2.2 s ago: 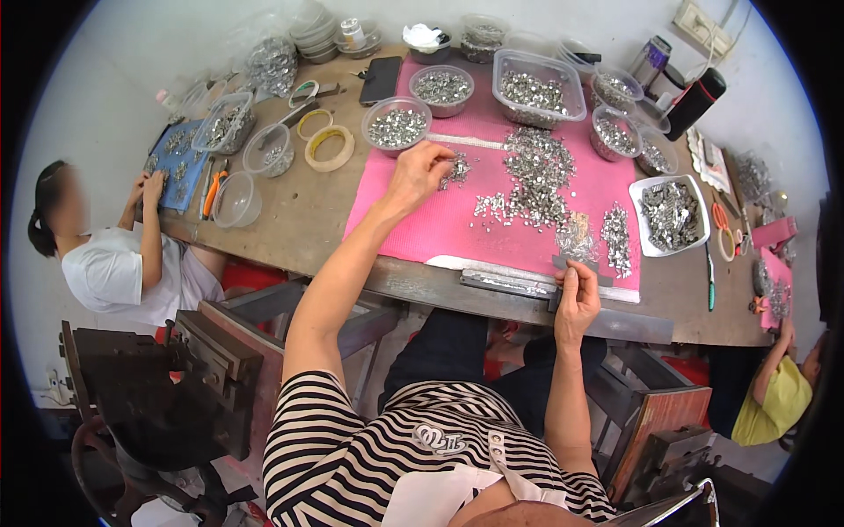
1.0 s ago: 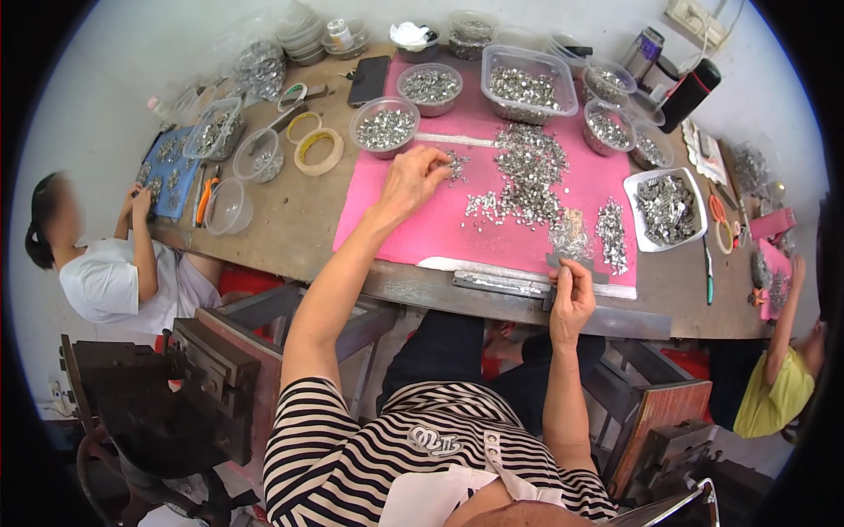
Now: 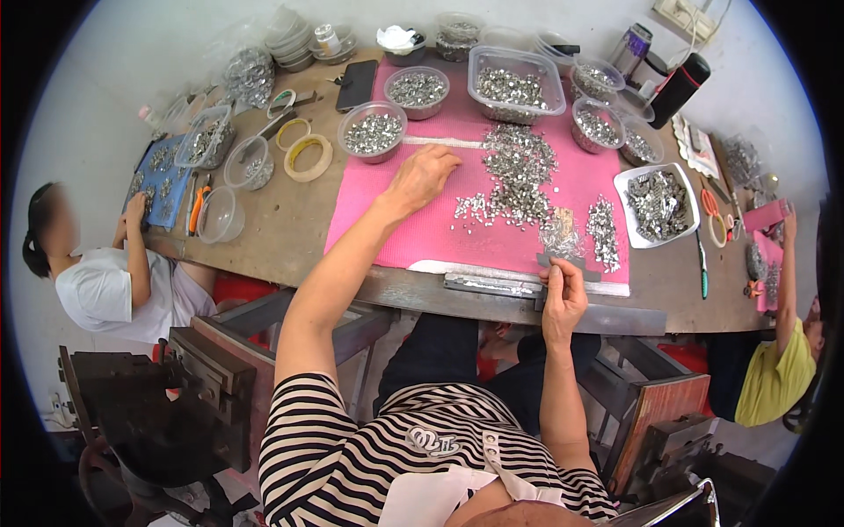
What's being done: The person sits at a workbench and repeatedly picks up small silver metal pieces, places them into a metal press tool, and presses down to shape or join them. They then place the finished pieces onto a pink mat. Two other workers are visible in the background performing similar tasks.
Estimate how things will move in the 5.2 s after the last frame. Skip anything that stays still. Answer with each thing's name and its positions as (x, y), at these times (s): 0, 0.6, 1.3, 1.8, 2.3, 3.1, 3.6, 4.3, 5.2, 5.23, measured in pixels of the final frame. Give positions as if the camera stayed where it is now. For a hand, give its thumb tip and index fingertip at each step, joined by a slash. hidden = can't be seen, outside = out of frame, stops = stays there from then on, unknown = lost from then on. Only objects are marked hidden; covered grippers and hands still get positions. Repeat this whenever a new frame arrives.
pinch of small silver metal pieces: hidden (436, 168) (495, 246) (487, 242) stops
left hand: (451, 171)/(457, 160) (430, 164)/(432, 159) (488, 236)/(492, 230) (457, 244)/(459, 238) (453, 249)/(452, 244) (467, 274)/(469, 270) (470, 277)/(470, 273) stops
right hand: (554, 269)/(552, 259) (551, 268)/(549, 258) (530, 254)/(527, 245) (516, 252)/(516, 245) (507, 246)/(510, 241) (488, 284)/(490, 279) (487, 288)/(488, 280) (510, 248)/(512, 244) (499, 283)/(503, 280) (500, 283)/(503, 280)

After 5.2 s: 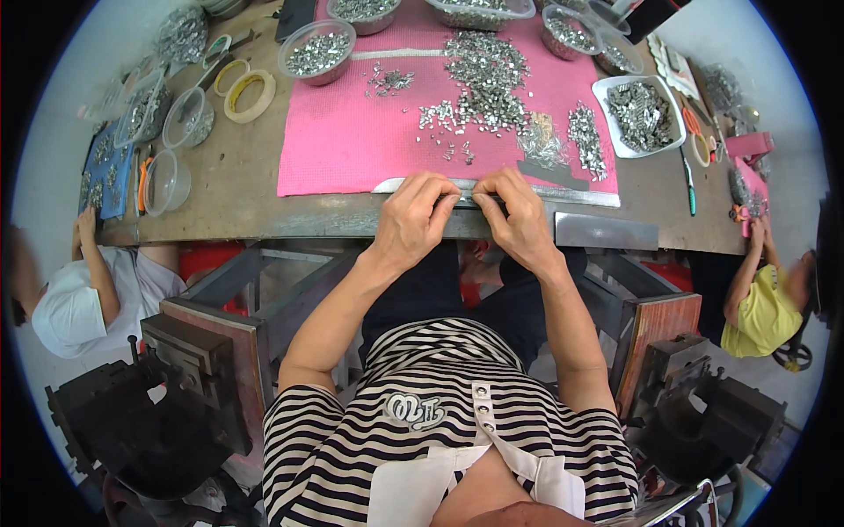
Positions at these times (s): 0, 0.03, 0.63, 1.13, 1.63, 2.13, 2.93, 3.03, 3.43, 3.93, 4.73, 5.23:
left hand: (451, 197)/(449, 190) (450, 197)/(449, 190) (449, 206)/(451, 195) (449, 159)/(445, 150) (448, 154)/(444, 149) (461, 188)/(461, 184) (468, 203)/(470, 194) (464, 200)/(465, 191) (455, 149)/(451, 142) (456, 151)/(454, 146) (476, 195)/(476, 190) (469, 199)/(470, 196)
right hand: (479, 197)/(483, 193) (480, 197)/(483, 193) (473, 207)/(473, 198) (485, 158)/(485, 153) (503, 165)/(505, 159) (494, 188)/(497, 183) (489, 203)/(489, 197) (495, 195)/(495, 189) (481, 171)/(492, 166) (495, 197)/(500, 194) (527, 189)/(528, 185) (516, 189)/(517, 184)

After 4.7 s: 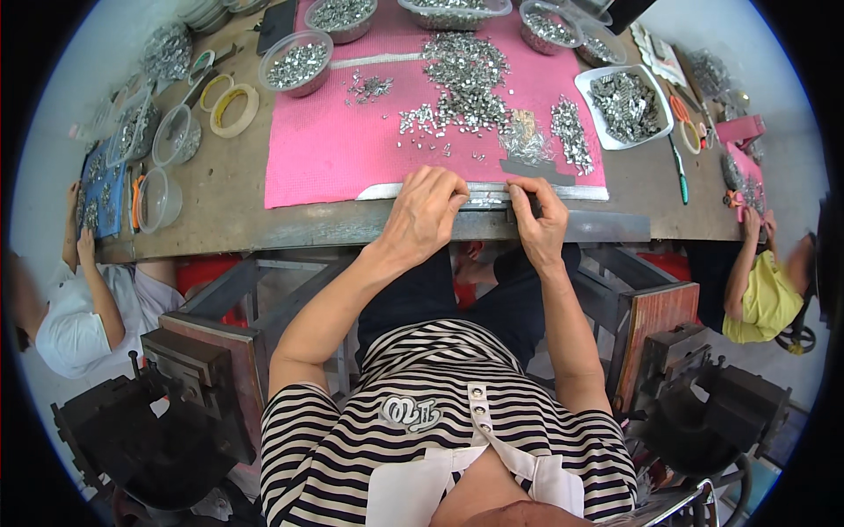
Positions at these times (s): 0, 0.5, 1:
left hand: (460, 197)/(459, 192) (453, 202)/(453, 198) (421, 207)/(418, 170)
right hand: (512, 188)/(512, 184) (501, 188)/(501, 183) (493, 211)/(500, 175)

